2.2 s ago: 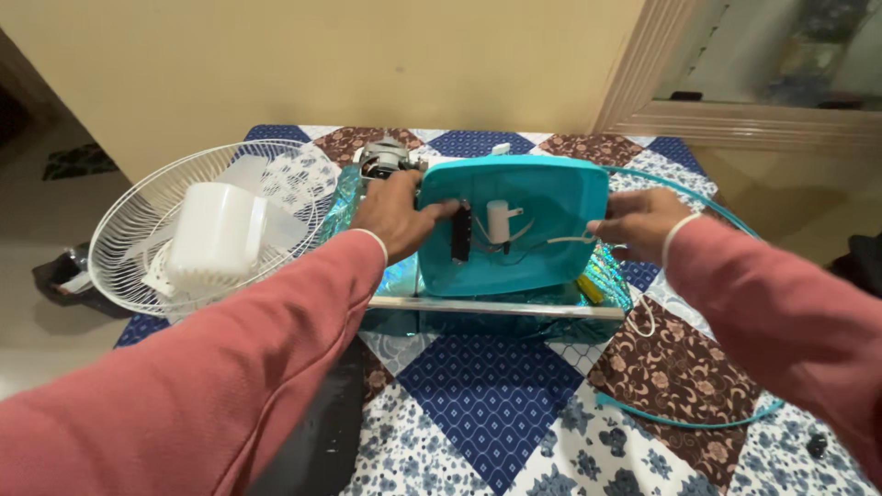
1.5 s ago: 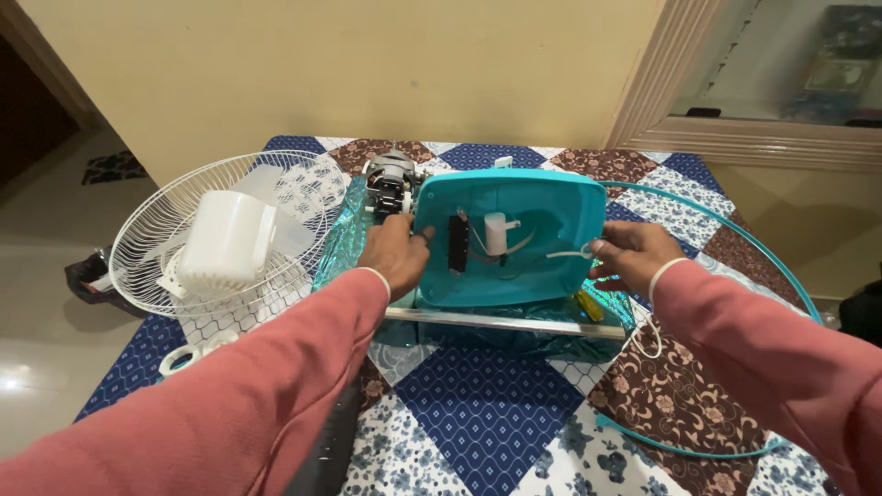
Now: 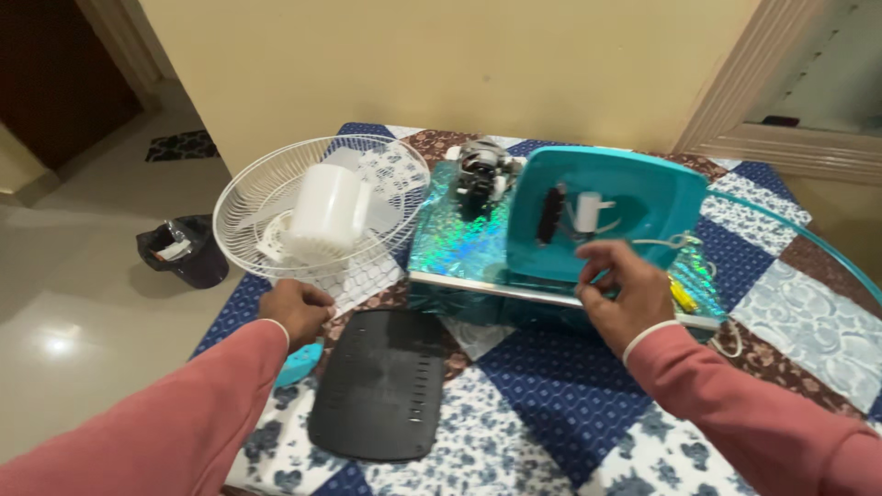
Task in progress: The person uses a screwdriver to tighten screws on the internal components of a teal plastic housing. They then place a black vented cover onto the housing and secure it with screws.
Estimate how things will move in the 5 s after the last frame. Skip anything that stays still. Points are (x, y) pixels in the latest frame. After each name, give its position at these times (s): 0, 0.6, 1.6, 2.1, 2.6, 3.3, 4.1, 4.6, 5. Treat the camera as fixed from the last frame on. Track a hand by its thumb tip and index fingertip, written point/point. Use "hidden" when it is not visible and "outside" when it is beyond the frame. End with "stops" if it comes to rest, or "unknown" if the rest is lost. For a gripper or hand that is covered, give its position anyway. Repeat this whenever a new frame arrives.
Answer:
black vented cover: (380, 383) (398, 374) (465, 327) (614, 316) (698, 300) (586, 234) (581, 225) (589, 227) (650, 255)
left hand: (326, 314)/(329, 304) (351, 371)/(343, 369) (421, 269)/(423, 275) (638, 249)/(559, 230) (681, 285)/(670, 260) (525, 229)/(505, 222) (521, 214)/(502, 200) (540, 209)/(505, 200) (611, 234)/(562, 237)
right hand: (587, 286)/(583, 254) (442, 421)/(461, 371) (483, 378)/(503, 367) (678, 346)/(690, 329) (725, 256)/(761, 184) (680, 253)/(682, 236) (669, 237)/(680, 230) (682, 237)/(694, 231) (710, 187)/(718, 174)

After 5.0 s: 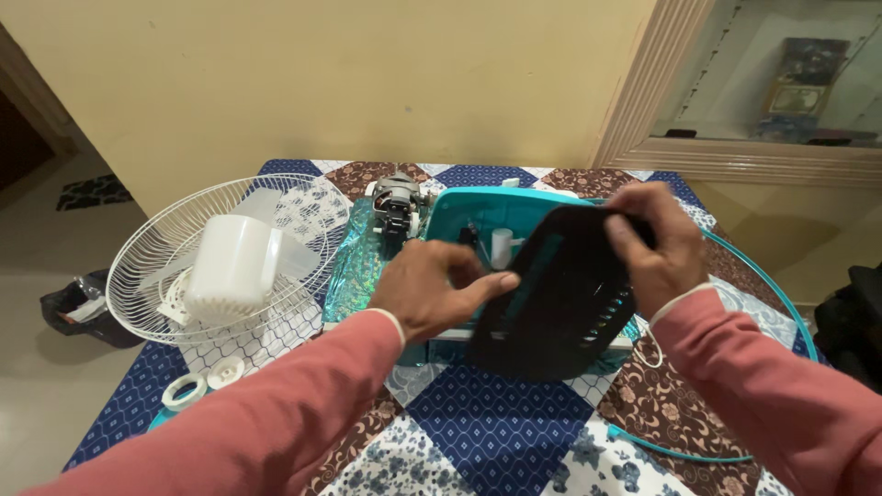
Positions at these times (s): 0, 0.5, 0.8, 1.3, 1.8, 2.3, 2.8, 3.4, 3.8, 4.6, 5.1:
teal plastic fan base housing: (493, 231) (493, 231) (493, 231) (493, 231) (493, 231) (500, 196) (500, 190) (507, 192) (526, 196) (592, 238) (522, 198)
black vented cover: (562, 293) (522, 265) (512, 276) (516, 269) (509, 264) (529, 264) (514, 260) (517, 261) (538, 267) (558, 152) (551, 143)
left hand: (518, 280)/(476, 282) (470, 287)/(467, 269) (460, 305)/(447, 296) (446, 281)/(414, 273) (443, 272)/(426, 249) (459, 268)/(429, 241) (440, 265)/(430, 240) (445, 270)/(431, 244) (458, 274)/(446, 250) (468, 123)/(463, 105) (464, 117)/(467, 80)
right hand: (610, 223)/(616, 210) (600, 232)/(659, 198) (590, 265)/(601, 243) (593, 250)/(608, 236) (593, 246)/(602, 233) (612, 241)/(626, 236) (603, 237)/(611, 226) (594, 246)/(584, 221) (624, 239)/(604, 231) (640, 130)/(621, 110) (628, 126)/(611, 126)

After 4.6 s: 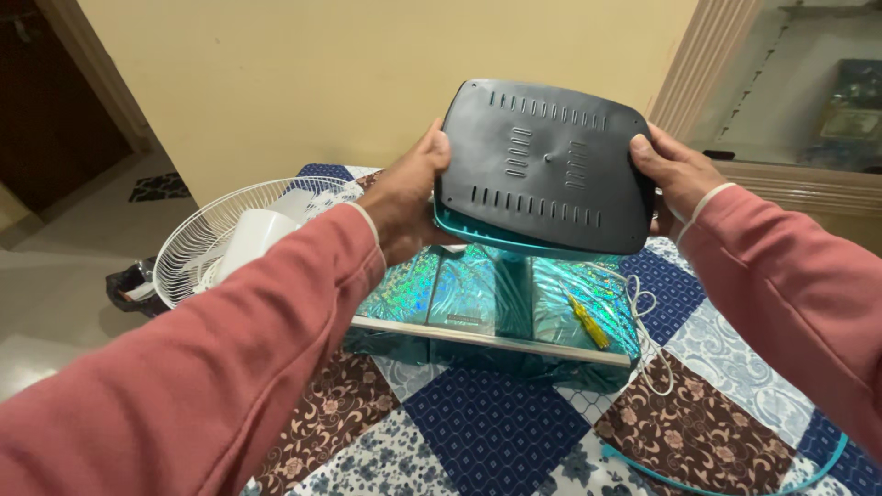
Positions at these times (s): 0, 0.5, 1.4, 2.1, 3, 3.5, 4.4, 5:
teal plastic fan base housing: (517, 237) (514, 224) (516, 168) (478, 153) (466, 169) (538, 207) (500, 229) (499, 164)
black vented cover: (547, 163) (543, 154) (535, 166) (555, 154) (589, 148) (505, 144) (500, 160) (503, 172)
left hand: (449, 133)/(452, 116) (446, 127)/(457, 93) (442, 129)/(441, 113) (419, 132)/(434, 144) (434, 88)/(477, 124) (433, 119)/(452, 137) (398, 136)/(416, 154) (413, 146)/(402, 126)
right hand: (634, 142)/(620, 122) (626, 139)/(613, 139) (610, 135)/(630, 116) (642, 164)/(664, 173) (513, 65)/(518, 32) (580, 59)/(602, 43) (599, 169)/(596, 137) (599, 136)/(600, 126)

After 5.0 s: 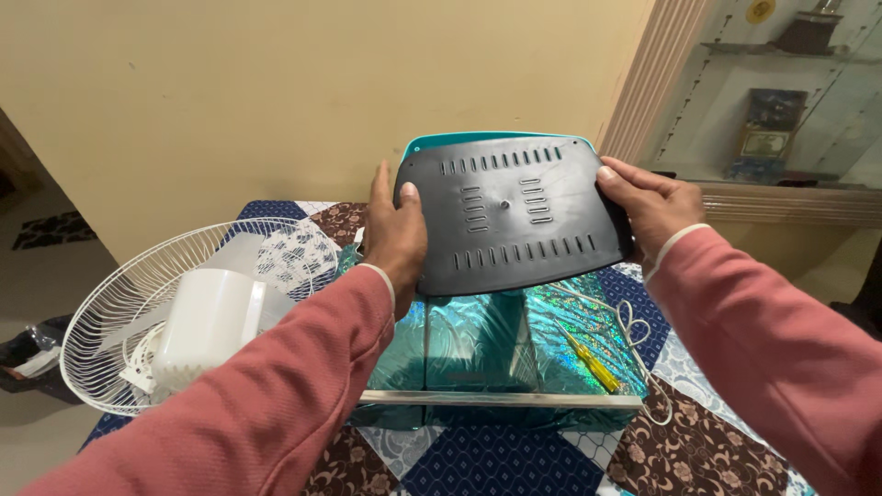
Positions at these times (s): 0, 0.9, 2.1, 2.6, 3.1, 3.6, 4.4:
teal plastic fan base housing: (499, 200) (531, 193) (551, 216) (547, 221) (546, 227) (532, 220) (521, 230)
black vented cover: (506, 209) (548, 211) (573, 201) (563, 201) (555, 191) (534, 204) (521, 209)
left hand: (408, 183)/(390, 160) (481, 288)/(430, 159) (503, 283)/(452, 147) (498, 237)/(443, 150) (483, 204)/(467, 180) (459, 201)/(463, 223) (476, 254)/(459, 230)
right hand: (605, 171)/(601, 160) (651, 181)/(665, 210) (667, 178)/(673, 222) (654, 183)/(664, 228) (645, 171)/(621, 193) (625, 183)/(607, 198) (598, 212)/(587, 208)

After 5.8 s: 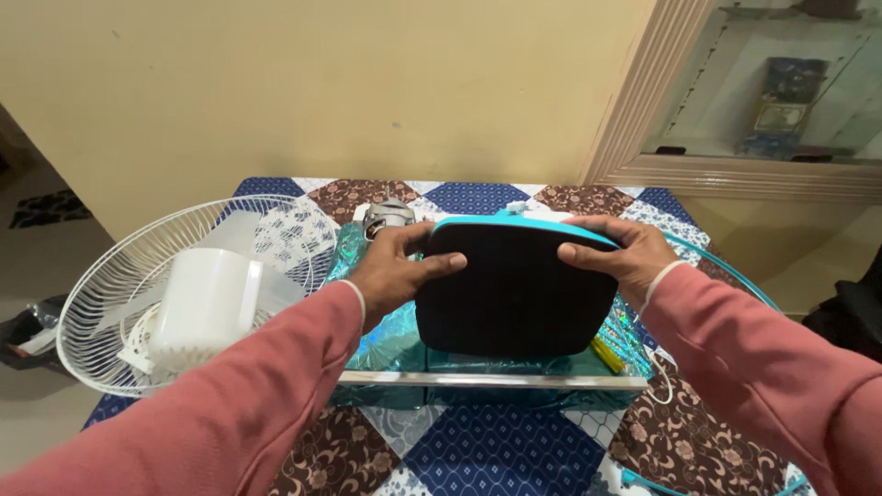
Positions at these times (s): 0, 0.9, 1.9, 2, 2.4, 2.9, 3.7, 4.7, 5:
left hand: (463, 257)/(463, 238) (411, 332)/(395, 303) (182, 391)/(197, 377) (137, 412)/(153, 394) (92, 453)/(112, 436) (123, 413)/(139, 400) (122, 464)/(136, 447) (171, 485)/(194, 462) outside/(189, 484)
right hand: (565, 249)/(561, 224) (596, 296)/(629, 230) (277, 403)/(282, 385) (242, 431)/(250, 412) (183, 468)/(207, 438) (230, 449)/(245, 423) (246, 475)/(253, 453) outside outside

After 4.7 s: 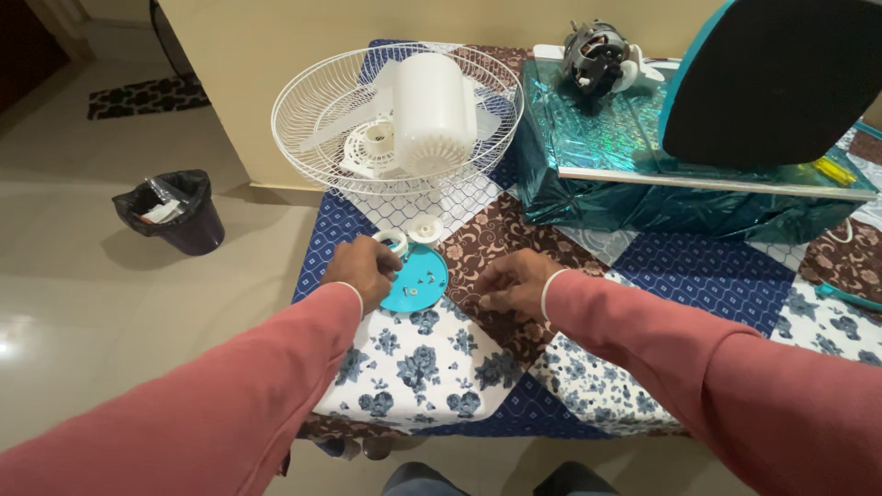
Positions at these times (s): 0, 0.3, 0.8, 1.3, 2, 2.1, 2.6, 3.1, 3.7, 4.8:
left hand: (386, 280)/(399, 266) (398, 298)/(403, 279) (400, 297)/(402, 286) (403, 295)/(410, 280) (418, 273)/(418, 266) (415, 273)/(422, 265) (406, 279)/(428, 269) (375, 244)/(386, 231) (358, 249)/(367, 238) (751, 182)/(726, 180)
right hand: (484, 304)/(479, 295) (482, 305)/(476, 297) (496, 308)/(488, 298) (510, 315)/(502, 305) (541, 315)/(531, 308) (540, 314)/(532, 307) (540, 306)/(529, 301) (542, 295)/(534, 288) (536, 302)/(527, 294) (765, 195)/(748, 192)

